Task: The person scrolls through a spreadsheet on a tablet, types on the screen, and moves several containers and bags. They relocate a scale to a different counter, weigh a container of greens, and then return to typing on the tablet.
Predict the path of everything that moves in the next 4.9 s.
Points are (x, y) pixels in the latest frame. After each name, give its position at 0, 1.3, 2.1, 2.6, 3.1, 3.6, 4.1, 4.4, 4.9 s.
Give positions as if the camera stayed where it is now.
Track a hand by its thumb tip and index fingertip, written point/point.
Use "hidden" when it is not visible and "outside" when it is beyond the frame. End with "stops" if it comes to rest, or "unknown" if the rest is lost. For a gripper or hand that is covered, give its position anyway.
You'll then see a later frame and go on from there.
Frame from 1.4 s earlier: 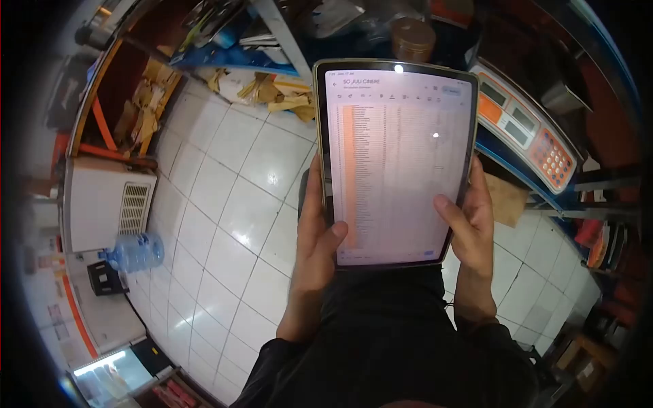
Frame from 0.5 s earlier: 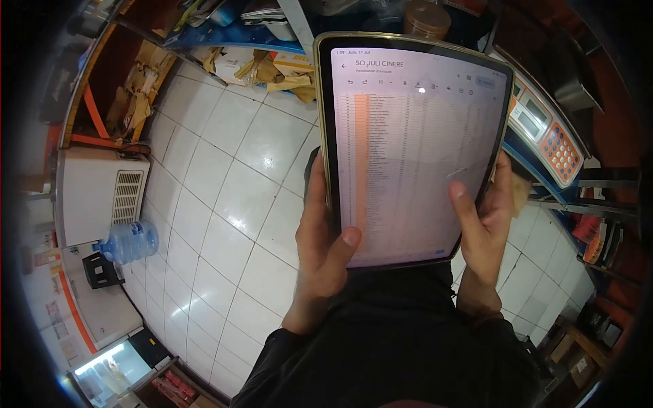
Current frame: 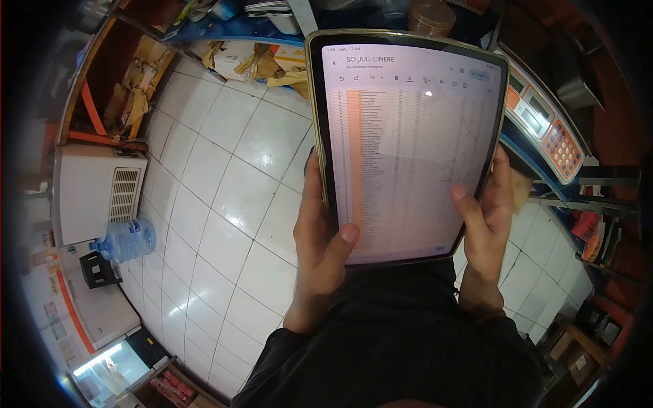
tablet: (404, 151) (392, 162) (375, 164) (375, 165) (377, 164) (379, 165) stops
left hand: (357, 224)/(317, 153) (349, 232)/(307, 164) (336, 234)/(295, 167) stops
right hand: (458, 187)/(483, 134) (447, 186)/(466, 145) (415, 214)/(440, 166) (417, 214)/(439, 173) (414, 212)/(432, 163) (415, 214)/(440, 164) (419, 211)/(448, 156) (417, 213)/(449, 154) (423, 207)/(453, 151)

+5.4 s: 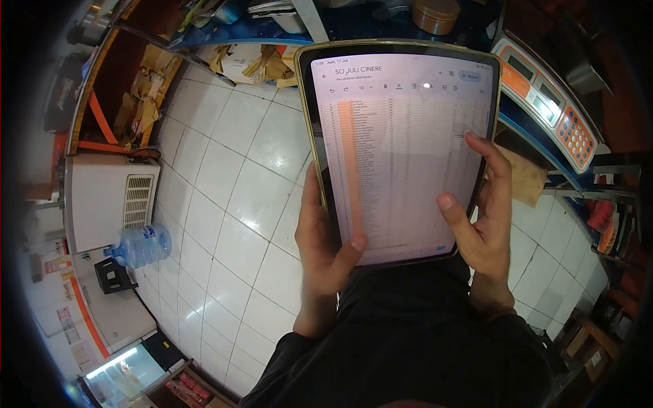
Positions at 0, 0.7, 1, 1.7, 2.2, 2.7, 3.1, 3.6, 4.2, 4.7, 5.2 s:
tablet: (399, 156) (399, 157) (388, 145) (380, 140) (410, 125) (423, 115) (418, 113) (417, 115) (405, 114) (406, 126) (413, 141)
left hand: (363, 232)/(313, 164) (364, 232)/(314, 165) (349, 218)/(297, 153) (334, 214)/(289, 150) (372, 214)/(310, 144) (405, 190)/(340, 115) (410, 189)/(340, 117) (405, 200)/(339, 130) (373, 206)/(319, 131) (376, 218)/(314, 138) (376, 206)/(331, 148)
right hand: (441, 199)/(467, 139) (439, 197)/(462, 140) (435, 216)/(477, 126) (437, 205)/(462, 132) (460, 190)/(475, 136) (450, 189)/(485, 123) (432, 180)/(486, 122) (431, 175)/(476, 119) (430, 187)/(478, 116) (469, 180)/(481, 129) (487, 190)/(484, 151)

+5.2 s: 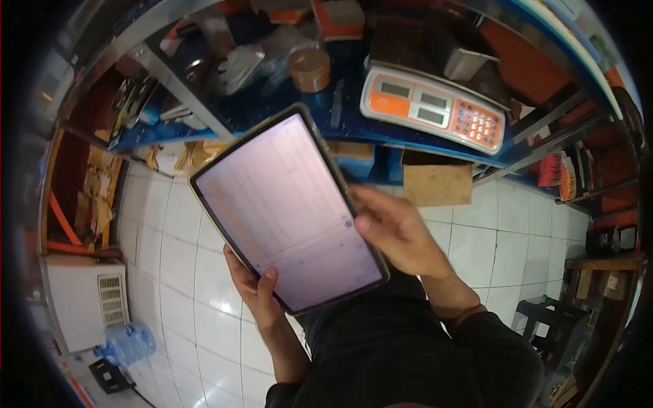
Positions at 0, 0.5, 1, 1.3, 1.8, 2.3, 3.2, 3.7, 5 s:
tablet: (286, 210) (267, 262) (255, 291) (242, 310) (229, 348) (211, 336) (196, 326) (193, 327) (192, 322)
steel food pan with dark greenish contents: (465, 53) (458, 43) (331, 64) (179, 186) (150, 142) (161, 121) stops
steel pan lid: hidden (175, 94) (175, 94) (175, 94) (175, 94) (175, 94) (172, 90) (155, 102) (139, 118)
left hand: (276, 270)/(235, 233) (251, 307)/(232, 271) (252, 327)/(232, 307) (245, 341)/(225, 324) (232, 374)/(219, 365) (205, 357)/(200, 345) (195, 349)/(189, 337) (192, 351)/(186, 337) (188, 348)/(182, 332)
right hand: (357, 228)/(348, 195) (439, 51)/(486, 56) (332, 103)/(362, 72) (195, 226)/(195, 180) (147, 169)/(163, 147) (139, 176)/(142, 159) (170, 81)/(175, 74) (161, 83)/(166, 80) (178, 165)/(186, 143)

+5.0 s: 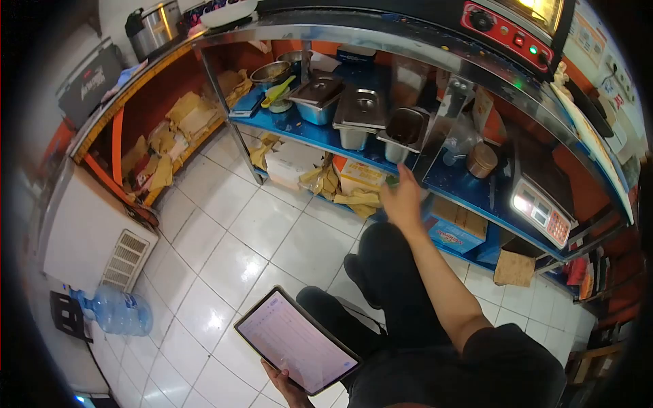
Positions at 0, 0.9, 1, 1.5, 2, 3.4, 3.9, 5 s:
tablet: (296, 342) (299, 355) (300, 358) (311, 320) (379, 274) (449, 232) (445, 240) (450, 250)
steel food pan with brown contents: (403, 134) (398, 144) (396, 155) (511, 207) (562, 166) hidden hidden hidden
left hand: (286, 370)/(265, 349) (290, 383)/(274, 352) (290, 385)/(273, 355) (286, 351)/(290, 315) (358, 302)/(344, 270) (446, 271)/(428, 251) (441, 280)/(424, 256) (444, 288)/(428, 266)
right hand: (384, 183)/(396, 168) (375, 158)/(408, 159) (372, 172)/(402, 171) (491, 231)/(514, 218) (555, 170)/(566, 169) (476, 218)/(469, 203) (471, 227)/(466, 212) (477, 236)/(473, 221)

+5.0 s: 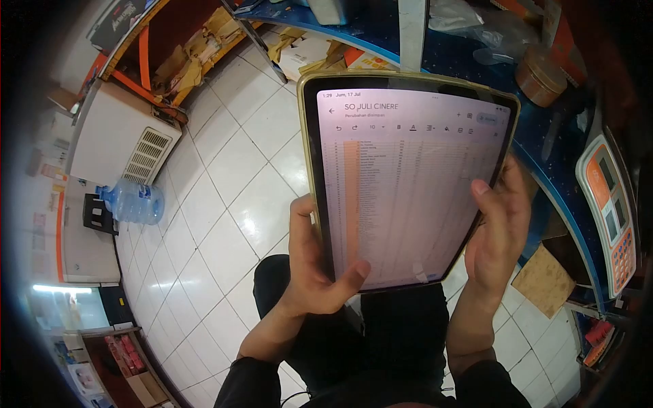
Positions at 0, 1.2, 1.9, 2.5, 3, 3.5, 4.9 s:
tablet: (402, 186) (413, 194) (407, 197) (360, 185) (367, 186) (411, 182) (390, 179)
left hand: (363, 261)/(334, 199) (374, 271)/(349, 207) (363, 269)/(339, 213) (309, 245)/(289, 179) (315, 256)/(287, 182) (347, 262)/(287, 180) (356, 276)/(283, 191)
right hand: (483, 181)/(488, 149) (491, 194)/(496, 162) (501, 196)/(493, 160) (398, 267)/(450, 165) (420, 239)/(442, 179) (452, 238)/(465, 182) (393, 256)/(468, 179)

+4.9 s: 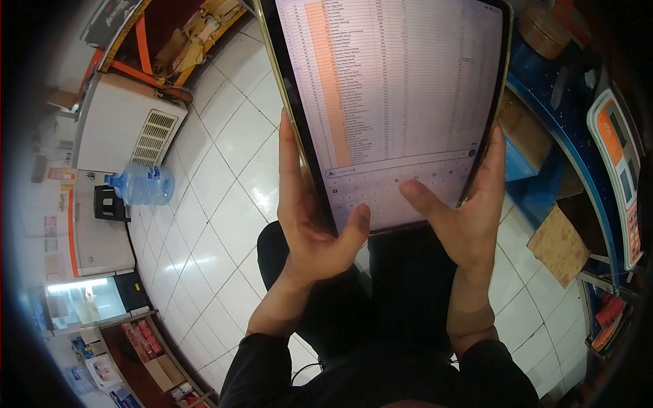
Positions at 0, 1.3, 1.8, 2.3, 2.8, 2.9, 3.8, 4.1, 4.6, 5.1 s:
tablet: (393, 102) (378, 102) (378, 102) (288, 101) (256, 105) (260, 103) (241, 95) (202, 150) (173, 177) (191, 189)
left hand: (364, 211)/(282, 119) (339, 210)/(268, 123) (338, 197)/(289, 129) (212, 175)/(244, 137) (190, 189)/(214, 130) (198, 186)/(222, 131) (201, 151)/(224, 116) (171, 196)/(191, 162) (147, 217)/(159, 194) (165, 222)/(177, 202)
right hand: (403, 186)/(476, 109) (393, 187)/(468, 107) (461, 160)/(467, 114) unknown

